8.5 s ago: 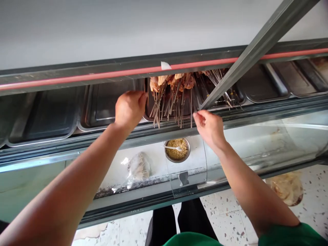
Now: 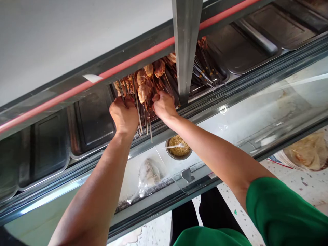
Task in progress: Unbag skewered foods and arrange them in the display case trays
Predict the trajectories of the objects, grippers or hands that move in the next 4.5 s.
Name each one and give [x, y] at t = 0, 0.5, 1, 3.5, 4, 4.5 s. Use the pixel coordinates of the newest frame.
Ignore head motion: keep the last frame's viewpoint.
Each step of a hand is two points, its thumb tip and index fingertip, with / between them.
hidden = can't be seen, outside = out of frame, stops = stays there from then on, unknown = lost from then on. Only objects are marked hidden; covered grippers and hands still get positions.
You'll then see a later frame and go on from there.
bunch of chicken wing skewers: [128, 90] [125, 93] [122, 94] [124, 97] [131, 92] [137, 89]
left hand: [126, 98]/[131, 105] [124, 103]/[129, 109] [122, 106]/[126, 114] [125, 111]/[130, 112] unknown

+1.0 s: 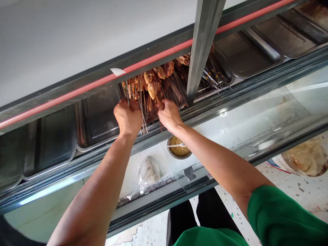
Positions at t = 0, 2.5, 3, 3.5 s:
bunch of chicken wing skewers: [133, 89] [135, 92] [141, 88] [146, 85]
right hand: [161, 105]/[155, 107] [156, 95]/[155, 95] [180, 160]/[175, 162] [186, 120]/[184, 118]

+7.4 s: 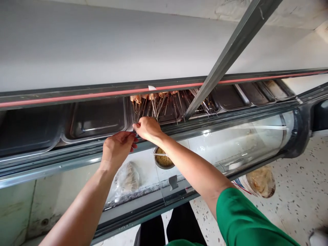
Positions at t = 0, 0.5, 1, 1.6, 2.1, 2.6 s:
right hand: [133, 125]/[138, 129] [134, 111]/[134, 119] [138, 108]/[135, 115] [140, 105]/[135, 111] [135, 106]/[136, 112] [150, 125]/[153, 126]

